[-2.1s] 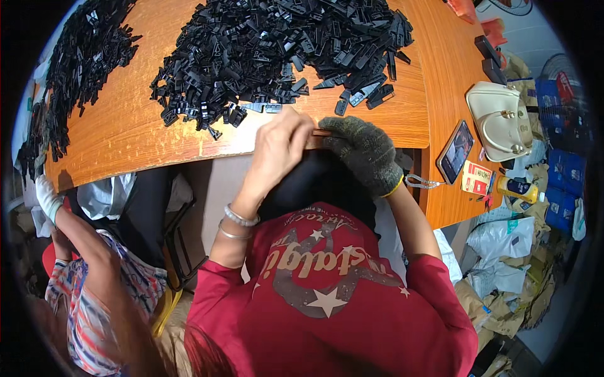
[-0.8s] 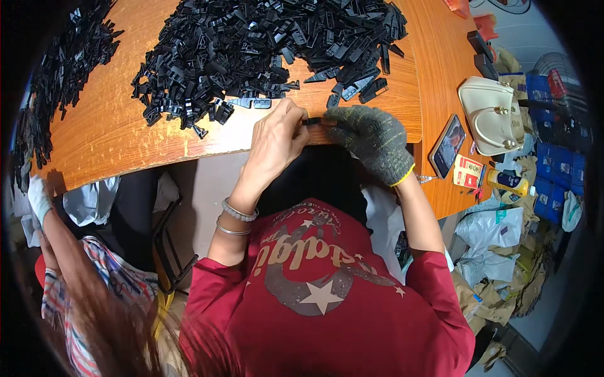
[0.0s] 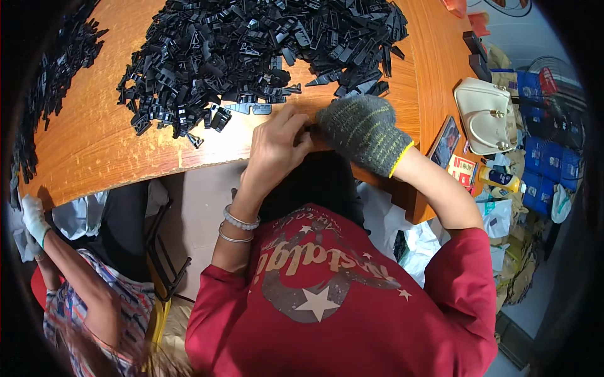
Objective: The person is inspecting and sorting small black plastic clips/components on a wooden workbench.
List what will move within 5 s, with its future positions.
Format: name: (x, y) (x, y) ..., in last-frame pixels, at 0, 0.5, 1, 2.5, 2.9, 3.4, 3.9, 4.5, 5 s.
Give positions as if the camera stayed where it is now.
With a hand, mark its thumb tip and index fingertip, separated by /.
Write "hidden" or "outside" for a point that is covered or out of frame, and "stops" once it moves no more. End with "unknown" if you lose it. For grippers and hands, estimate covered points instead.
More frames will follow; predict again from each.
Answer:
black plastic clip shell: (327, 131) (329, 135) (364, 152) hidden hidden hidden hidden hidden hidden
black plastic clip shell: (341, 90) (341, 90) (341, 90) (335, 103) (365, 132) (360, 122) (341, 128) (327, 120) (346, 134)
small black clip insert: (315, 131) (318, 136) (351, 151) hidden hidden hidden hidden hidden hidden
left hand: (304, 132)/(305, 118) (311, 140)/(312, 131) (346, 145)/(339, 141) (323, 112)/(311, 107) (331, 146)/(331, 133) (311, 112)/(304, 110) (314, 133)/(312, 125) (318, 131)/(318, 120) (318, 129)/(321, 119)
right hand: (320, 140)/(330, 128) (326, 145)/(330, 126) (352, 159)/(348, 140) (398, 240)/(407, 240) (344, 137)/(343, 116) (346, 137)/(346, 114) (344, 138)/(342, 121) (331, 134)/(336, 126) (330, 135)/(337, 122)

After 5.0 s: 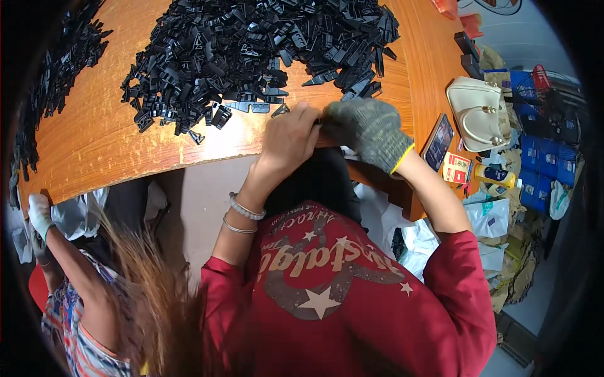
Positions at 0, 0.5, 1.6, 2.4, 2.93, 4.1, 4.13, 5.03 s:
black plastic clip shell: (339, 132) (358, 144) hidden hidden hidden hidden hidden hidden
black plastic clip shell: (356, 89) (356, 89) (350, 102) (351, 127) (337, 122) (334, 122) (337, 124) hidden
small black clip insert: (280, 110) (280, 110) (280, 110) (310, 118) (322, 119) (317, 120) (317, 120) hidden
left hand: (316, 129)/(318, 119) (332, 139)/(334, 130) (343, 118)/(332, 114) (313, 122)/(311, 107) (317, 124)/(317, 115) (314, 119)/(312, 115) (314, 122)/(313, 118) (364, 114)/(355, 107)
right hand: (327, 135)/(333, 122) (366, 148)/(355, 132) (405, 207)/(404, 199) (352, 138)/(354, 122) (343, 136)/(342, 119) (342, 128)/(337, 116) (349, 129)/(341, 116) (422, 224)/(422, 219)

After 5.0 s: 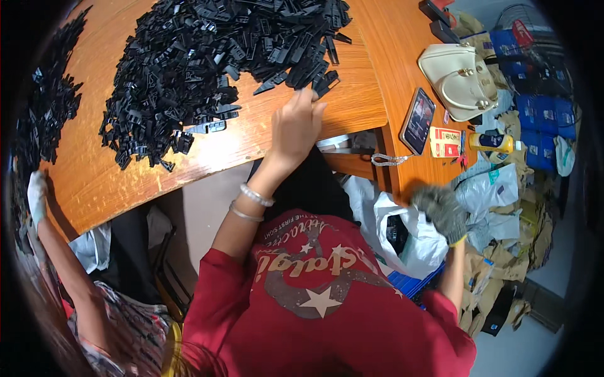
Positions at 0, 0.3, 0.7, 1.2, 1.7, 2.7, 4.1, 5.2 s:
black plastic clip shell: (326, 83) (326, 83) (315, 96) (317, 103) (309, 98) (288, 122) (323, 138) hidden
black plastic clip shell: hidden hidden hidden (279, 95) (279, 95) (279, 95) (279, 95) (291, 121)
left hand: (326, 106)/(315, 101) (322, 97)/(311, 91) (306, 109)/(295, 103) (312, 118)/(302, 116) (309, 127)/(303, 123) (268, 136)/(274, 122) (305, 135)/(310, 129) (289, 127)/(286, 122)
right hand: (415, 207)/(415, 202) (410, 211)/(414, 207) (354, 153)/(344, 138) (329, 132)/(322, 121) (307, 122)/(299, 107) (296, 131)/(298, 120) (326, 147)/(316, 128) (303, 129)/(293, 107)

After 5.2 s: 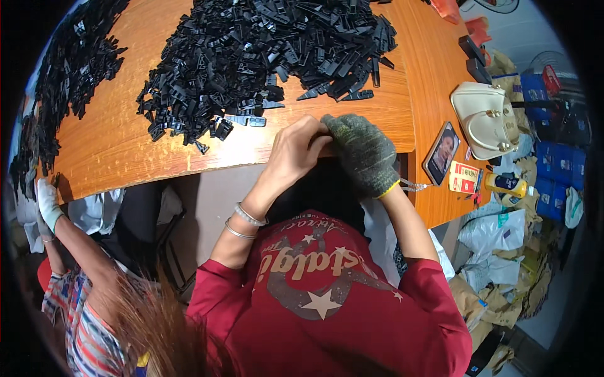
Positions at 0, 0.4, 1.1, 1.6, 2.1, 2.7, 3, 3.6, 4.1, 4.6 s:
black plastic clip shell: (326, 130) (328, 137) (347, 129) (355, 127) (347, 133) (350, 140) (352, 143) (355, 151) hidden hidden
black plastic clip shell: (358, 95) (358, 95) (358, 95) (358, 95) (358, 95) (358, 95) (358, 95) (358, 95) (358, 95) (358, 108)
small black clip insert: hidden hidden hidden (330, 128) (332, 130) (336, 138) (338, 142) (343, 151) hidden hidden
left hand: (322, 136)/(320, 130) (283, 104)/(282, 102) (311, 115)/(306, 106) (326, 132)/(325, 127) (326, 134)/(329, 124) (323, 141)/(326, 132) (326, 136)/(326, 129) (335, 144)/(338, 144) (352, 124)/(345, 120) (341, 120)/(341, 121)
right hand: (335, 140)/(329, 118) (338, 146)/(337, 125) (348, 144)/(353, 124) (357, 140)/(360, 121) (351, 143)/(350, 127) (338, 144)/(346, 139) (338, 144)/(345, 137) (360, 159)/(348, 142) (428, 232)/(428, 226) (396, 171)/(400, 152)

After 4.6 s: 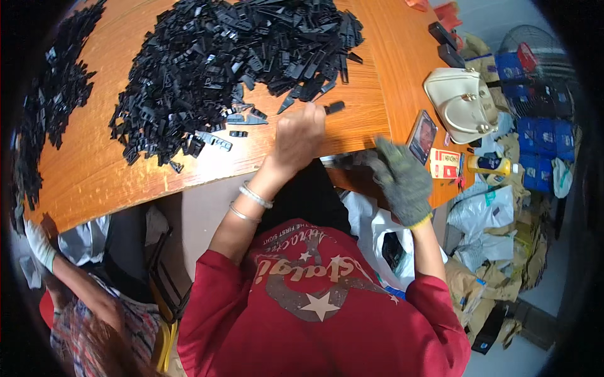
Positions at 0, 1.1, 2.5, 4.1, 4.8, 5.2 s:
black plastic clip shell: (331, 108) (301, 146) (319, 164) hidden hidden hidden
black plastic clip shell: (215, 140) (215, 140) (215, 140) (268, 123) (294, 127) (304, 136)
small black clip insert: (238, 134) hidden (289, 171) hidden hidden hidden
left hand: (315, 122)/(315, 123) (284, 154)/(287, 146) (284, 156)/(295, 154) (264, 137)/(264, 123) (257, 146)/(259, 142) (250, 143)/(245, 136)
right hand: (375, 168)/(378, 148) (306, 157)/(307, 142) (319, 177)/(308, 155) (337, 187)/(339, 179) (314, 134)/(318, 119) (307, 145)/(314, 134)

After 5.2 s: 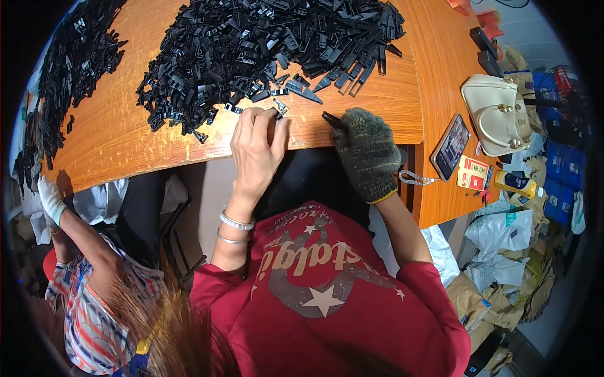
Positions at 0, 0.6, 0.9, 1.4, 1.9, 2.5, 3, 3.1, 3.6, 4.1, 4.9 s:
black plastic clip shell: (334, 121) (327, 131) (324, 131) (326, 130) (328, 130) (347, 143) hidden hidden hidden hidden hidden
black plastic clip shell: (303, 91) (303, 91) (303, 91) (303, 91) (303, 91) (303, 91) (303, 91) (303, 91) (321, 96) (341, 128) (339, 124)
small black clip insert: (279, 116) (311, 128) (311, 129) (308, 129) (305, 129) (333, 142) hidden hidden hidden hidden hidden
small black clip insert: (281, 107) (281, 107) (281, 107) (281, 107) (281, 107) (281, 107) (281, 107) (281, 107) (281, 107) (281, 107) (321, 119)
left hand: (278, 121)/(274, 113) (302, 131)/(306, 122) (304, 134)/(308, 123) (304, 135)/(306, 124) (300, 132)/(301, 124) (327, 139)/(330, 137) (290, 109)/(289, 107) (290, 101)/(289, 98) (310, 104)/(313, 100) (341, 137)/(334, 127) (314, 125)/(316, 116)
right hand: (336, 131)/(345, 121) (338, 141)/(340, 124) (332, 138)/(334, 126) (318, 141)/(320, 134) (338, 143)/(333, 128) (348, 151)/(340, 135) (436, 242)/(443, 241) (431, 234)/(437, 232) (353, 168)/(355, 158) (348, 139)/(351, 109) (344, 133)/(344, 120)

